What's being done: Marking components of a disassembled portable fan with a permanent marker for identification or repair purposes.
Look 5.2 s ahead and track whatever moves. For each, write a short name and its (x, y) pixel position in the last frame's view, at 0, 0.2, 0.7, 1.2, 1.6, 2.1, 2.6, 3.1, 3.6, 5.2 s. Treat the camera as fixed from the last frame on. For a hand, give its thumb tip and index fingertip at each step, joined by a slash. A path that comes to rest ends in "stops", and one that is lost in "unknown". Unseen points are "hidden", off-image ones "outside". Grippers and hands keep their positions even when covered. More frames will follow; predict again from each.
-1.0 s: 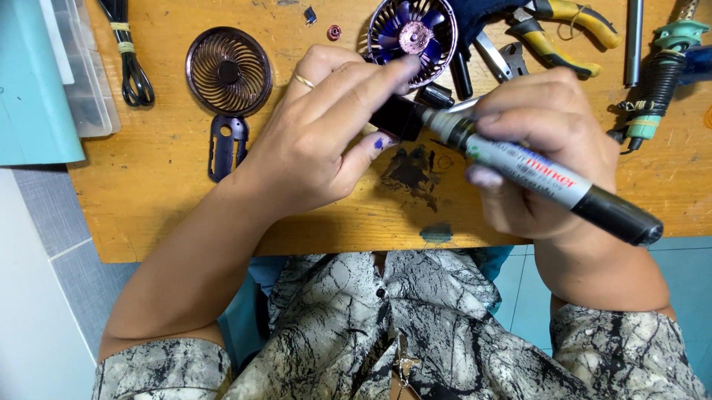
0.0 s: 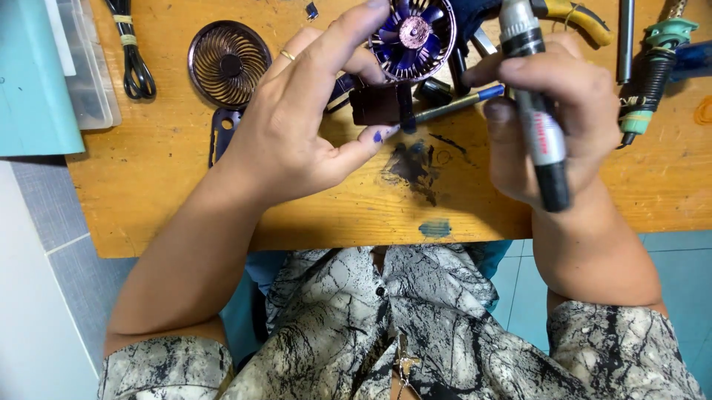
black permanent marker with grey label: (536, 109) (534, 96) (528, 104) (513, 107) (505, 98) (473, 82) (495, 113) (453, 143) (468, 128) (533, 100)
dark rectangular battery cover: (382, 104) (361, 92) (341, 99) (321, 88) (330, 83) (369, 133) (368, 141) (370, 173) (381, 146) (459, 78)
purple fan body with blades: (411, 39) (411, 39) (411, 39) (411, 39) (411, 39) (401, 44) (390, 55) (390, 55) (390, 55) (400, 56)
left hand: (390, 119)/(371, 14) (358, 115)/(371, 19) (345, 124)/(374, 29) (323, 114)/(316, 59) (322, 108)/(335, 57) (365, 153)/(400, 63) (365, 159)/(400, 53) (368, 191)/(409, 32) (384, 170)/(399, 36) (320, 5)/(300, 37)
right hand: (500, 100)/(508, 75) (499, 88)/(510, 61) (487, 102)/(497, 73) (475, 112)/(478, 84) (481, 69)/(479, 47) (457, 62)/(452, 26) (438, 141)/(456, 106) (404, 210)/(417, 168) (403, 192)/(436, 133) (473, 100)/(527, 48)

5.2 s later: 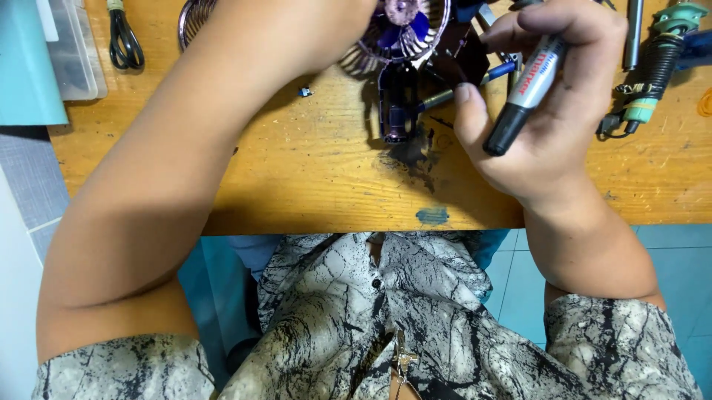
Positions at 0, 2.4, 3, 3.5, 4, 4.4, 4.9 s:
black permanent marker with grey label: (534, 80) (459, 82) (465, 79) (529, 60) (471, 66) (491, 57) (512, 75)
purple fan body with blades: (398, 33) (310, 86) (378, 100) (389, 91) (386, 94) (377, 94) (377, 90)
blue and silver pen: (459, 88) (417, 103) (429, 77) (458, 91) stops
black marker cap: (417, 74) (417, 74) (417, 74) (417, 74) (417, 74) (437, 41) (417, 61)
left hand: outside/(294, 8) (257, 34)/(242, 24) (358, 66)/(369, 36) (341, 39)/(320, 81) (371, 55)/(386, 24) (334, 64)/(366, 29) (402, 96)/(407, 17)
right hand: (472, 80)/(530, 23) (425, 110)/(424, 80) (451, 76)/(449, 51) (504, 30)/(505, 18) (459, 56)/(452, 31) (468, 45)/(478, 21) (446, 96)/(496, 56)

